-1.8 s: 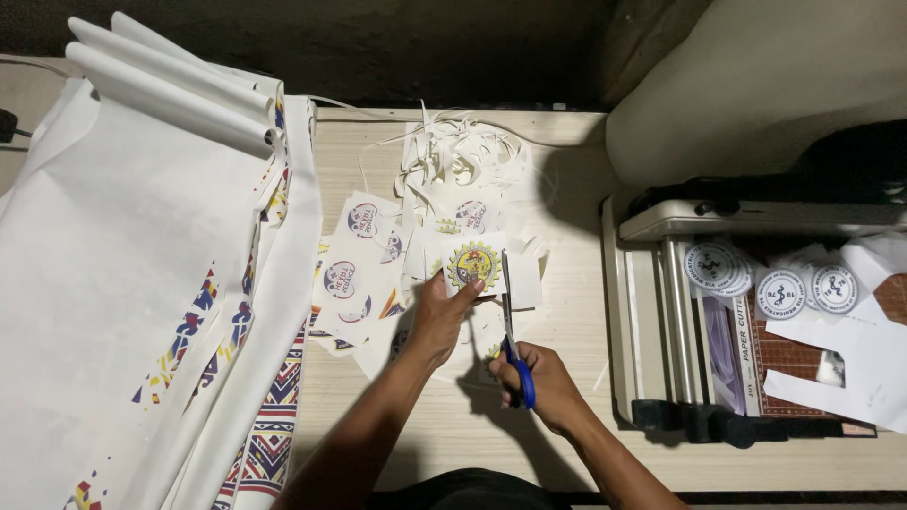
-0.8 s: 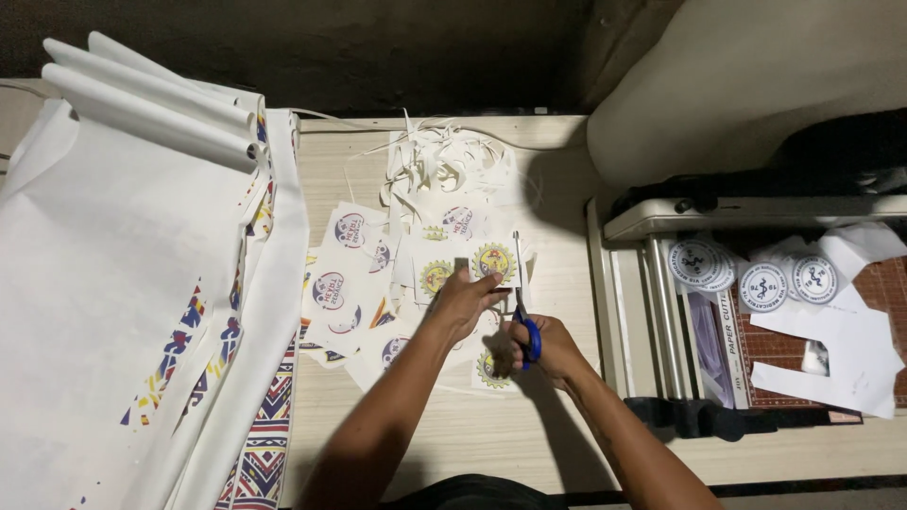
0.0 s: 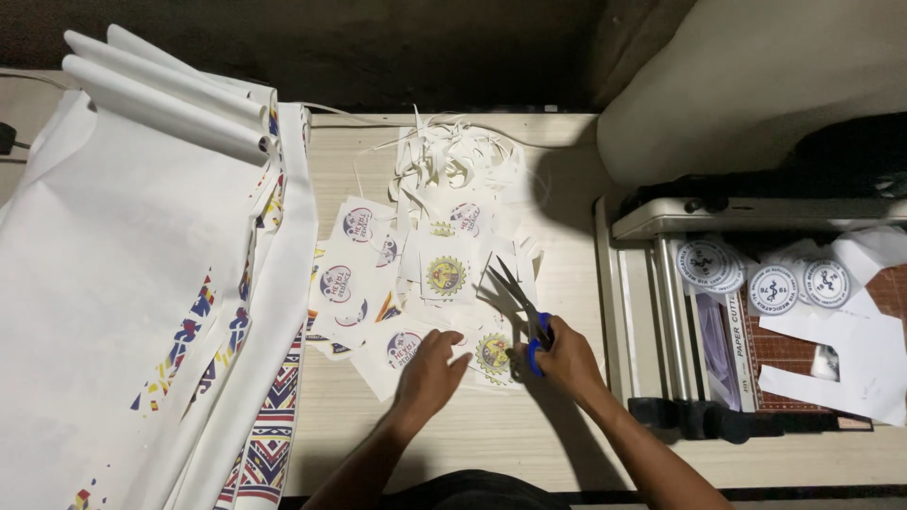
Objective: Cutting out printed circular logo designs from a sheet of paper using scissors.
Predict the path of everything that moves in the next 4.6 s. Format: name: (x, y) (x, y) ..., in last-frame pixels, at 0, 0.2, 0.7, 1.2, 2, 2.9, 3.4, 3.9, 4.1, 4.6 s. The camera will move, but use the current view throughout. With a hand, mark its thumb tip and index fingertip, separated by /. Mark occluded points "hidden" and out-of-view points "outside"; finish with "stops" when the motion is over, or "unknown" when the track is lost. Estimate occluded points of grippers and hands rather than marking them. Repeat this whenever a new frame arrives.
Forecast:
blue-handled scissors: (531, 315) (528, 293) (506, 294) (509, 255) (476, 323) (485, 308) (487, 295) (523, 306) (526, 333) (522, 325)
paper square with yellow sun logo: (446, 275) (446, 275) (435, 279) (443, 288) (397, 241) (423, 242) (438, 250) (477, 334) (487, 362) (490, 372)
left hand: (468, 358)/(459, 339) (439, 305)/(421, 287) (431, 278)/(405, 274) (441, 275)/(442, 268) (421, 247)/(421, 238) (445, 248)/(446, 237) (455, 258)/(455, 242) (481, 336)/(484, 325) (486, 364)/(472, 361) (442, 308)/(442, 274)
right hand: (519, 346)/(533, 337) (505, 327)/(524, 322) (485, 324)/(499, 324) (483, 286)/(499, 272) (460, 359)/(473, 355) (467, 337)/(475, 341) (470, 319)/(477, 324) (500, 335)/(507, 331) (506, 363)/(518, 361) (507, 354)/(523, 355)

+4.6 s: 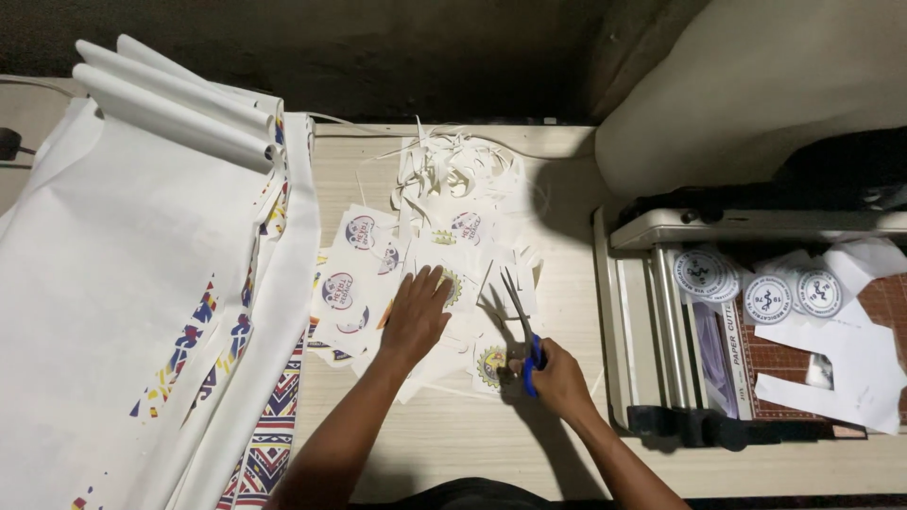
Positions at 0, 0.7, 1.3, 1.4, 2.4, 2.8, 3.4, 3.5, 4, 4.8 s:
blue-handled scissors: (526, 333) (519, 314) (541, 244) (532, 241) (486, 316) (489, 315) (520, 317) (543, 299) (534, 323) (522, 325)
paper square with yellow sun logo: (445, 288) (439, 287) (467, 278) (462, 283) (429, 237) (438, 243) (480, 287) (493, 303) (491, 383) (491, 383)
left hand: (447, 315)/(447, 281) (424, 292)/(430, 281) (474, 312)/(460, 267) (478, 306)/(475, 290) (455, 246)/(452, 236) (460, 253)/(459, 242) (490, 295)/(457, 283) (499, 315)/(470, 293) (444, 312)/(434, 297) (432, 284)/(421, 291)
right hand: (511, 361)/(526, 363) (495, 340)/(503, 343) (503, 275)/(511, 264) (499, 276)/(510, 265) (464, 345)/(471, 347) (469, 341)/(474, 347) (504, 334)/(501, 341) (515, 321)/(514, 327) (533, 354)/(533, 351) (507, 356)/(522, 360)

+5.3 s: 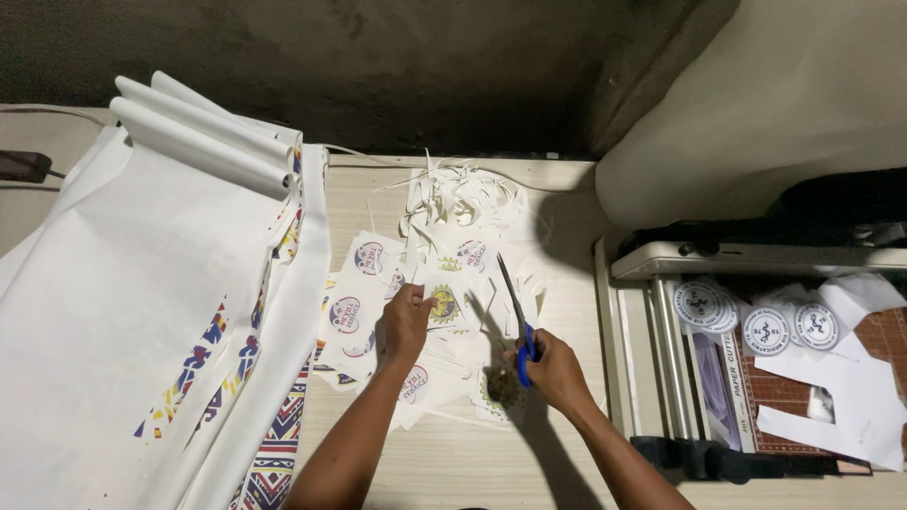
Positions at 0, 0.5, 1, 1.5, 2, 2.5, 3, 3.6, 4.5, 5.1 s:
blue-handled scissors: (520, 324) (518, 320) (516, 259) (511, 309) (491, 340) (495, 336) (510, 324) (553, 314) (512, 350) (516, 264)
paper square with yellow sun logo: (442, 305) (435, 302) (465, 301) (444, 261) (447, 259) (454, 257) (477, 273) (513, 348) (496, 398) (496, 398)
paper square with yellow sun logo: hidden hidden hidden hidden hidden hidden (441, 302) (441, 302) (442, 299) (472, 297)
left hand: (435, 300)/(426, 297) (421, 296)/(420, 290) (462, 286)/(464, 275) (453, 281)/(449, 273) (459, 275)/(459, 265) (464, 272)/(463, 261) (485, 290)/(486, 281) (508, 363)/(504, 356) (436, 308)/(413, 302) (447, 281)/(456, 269)
right hand: (507, 354)/(519, 355) (503, 351)/(515, 349) (489, 295)/(504, 287) (483, 333)/(492, 329) (465, 370)/(476, 373) (471, 361)/(482, 373) (483, 347)/(494, 358) (529, 339)/(537, 344) (499, 379)/(516, 376) (489, 296)/(499, 291)

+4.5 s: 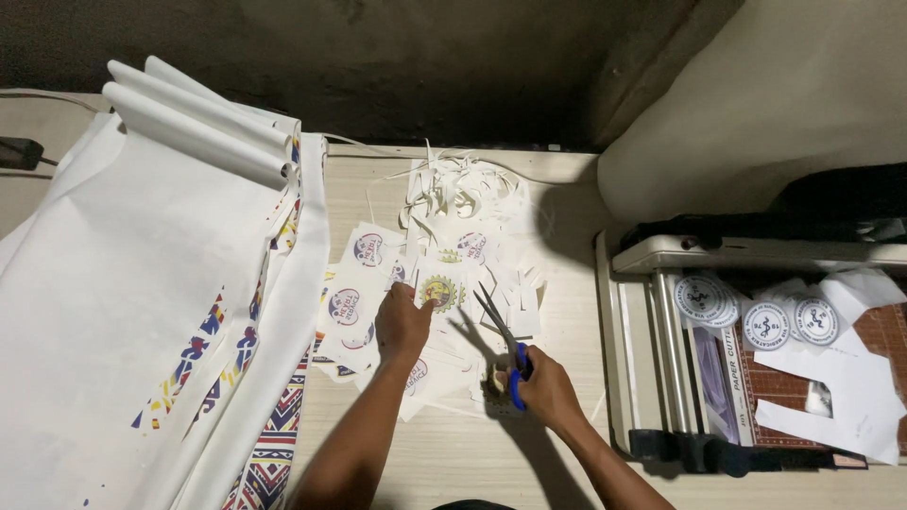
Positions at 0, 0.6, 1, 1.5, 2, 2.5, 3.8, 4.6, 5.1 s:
blue-handled scissors: (510, 344) (515, 259) (505, 279) (483, 330) (487, 332) (492, 323) (528, 338) (498, 269) (509, 266)
paper square with yellow sun logo: (441, 293) (472, 292) (445, 266) (441, 255) (445, 256) (456, 263) (495, 390) stops
paper square with yellow sun logo: hidden hidden hidden (449, 307) (449, 307) (449, 307) (449, 307) (449, 308) (445, 277)
left hand: (434, 302)/(410, 296) (446, 275)/(456, 263) (453, 276)/(447, 264) (451, 267)/(448, 252) (453, 267)/(451, 253) (464, 276)/(463, 264) (441, 309)/(410, 304) (443, 295)/(441, 286) (459, 289)/(450, 284)
right hand: (497, 373)/(513, 371) (488, 290)/(497, 286) (477, 303)/(485, 304) (461, 359)/(470, 363) (464, 359)/(472, 362) (468, 347)/(480, 357) (519, 371)/(532, 373) (477, 298)/(489, 287) (482, 293)/(489, 291)

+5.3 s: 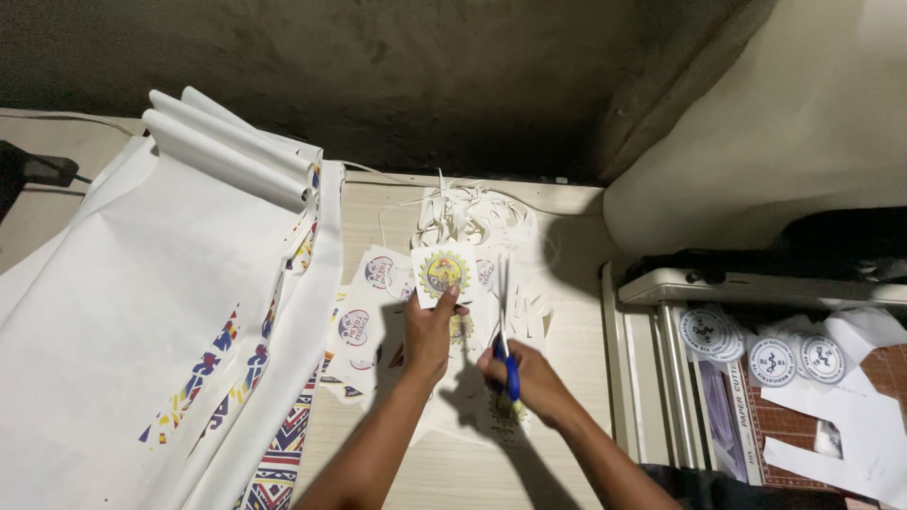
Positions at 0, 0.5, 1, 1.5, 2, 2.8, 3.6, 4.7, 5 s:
blue-handled scissors: (505, 336) (490, 347) (493, 347) (501, 339) (549, 327) (534, 348) (495, 290) (512, 330) (488, 373)
paper square with yellow sun logo: (445, 273) (454, 268) (460, 270) (474, 289) (507, 348) (505, 401) stops
paper square with yellow sun logo: (458, 326) (458, 326) (458, 326) (458, 326) (458, 326) (456, 314) (461, 309) (452, 291) (451, 284)
left hand: (458, 287)/(456, 281) (465, 281)/(462, 267) (470, 282)/(468, 272) (481, 305)/(477, 297) (506, 365)/(500, 352) (444, 325)/(430, 333) (438, 314)/(437, 315) (463, 305)/(452, 292) (462, 296)/(456, 282)
right hand: (481, 357)/(487, 361) (468, 373)/(477, 378) (472, 371)/(483, 380) (479, 363)/(486, 371) (523, 350)/(529, 352) (518, 374)/(525, 373) (491, 321)/(497, 292) (486, 349)/(494, 347) (466, 405)/(474, 403)

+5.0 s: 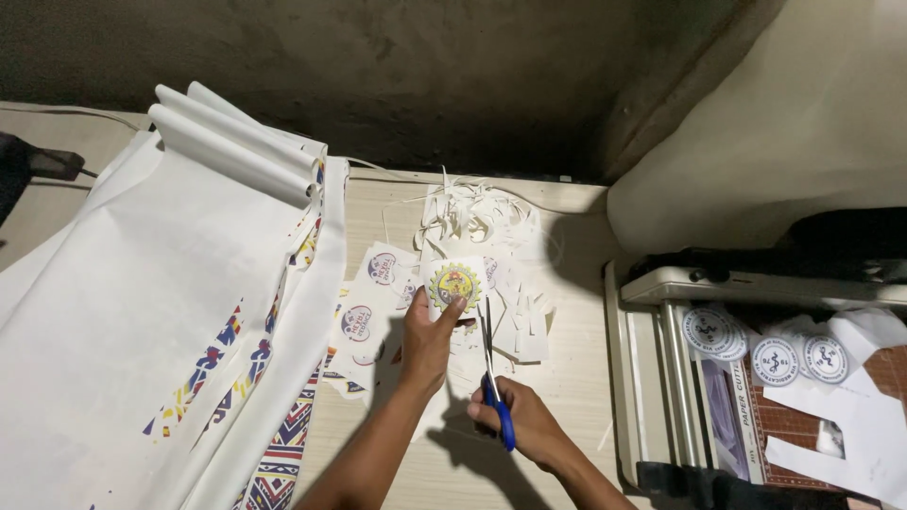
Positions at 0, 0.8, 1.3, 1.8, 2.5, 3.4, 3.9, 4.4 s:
blue-handled scissors: (490, 375) (500, 364) (519, 358) (538, 362) (518, 358) (533, 293) (532, 295) (493, 364)
paper square with yellow sun logo: (455, 286) (465, 287) (491, 313) (513, 387) (509, 397) (509, 397) (509, 397) hidden
paper square with yellow sun logo: hidden hidden (448, 308) (448, 308) (448, 308) (488, 321) (479, 311) (461, 281)
left hand: (465, 297)/(459, 283) (472, 299)/(466, 282) (497, 321)/(491, 309) (463, 352)/(451, 342) (437, 322)/(416, 313) (448, 314)/(450, 304) (487, 324)/(484, 311) (465, 291)/(462, 279)
right hand: (469, 407)/(477, 405) (478, 391)/(487, 398) (501, 376)/(500, 382) (522, 389)/(535, 396) (508, 390)/(520, 388) (507, 318)/(515, 318) (503, 313)/(508, 314) (473, 394)/(481, 396)

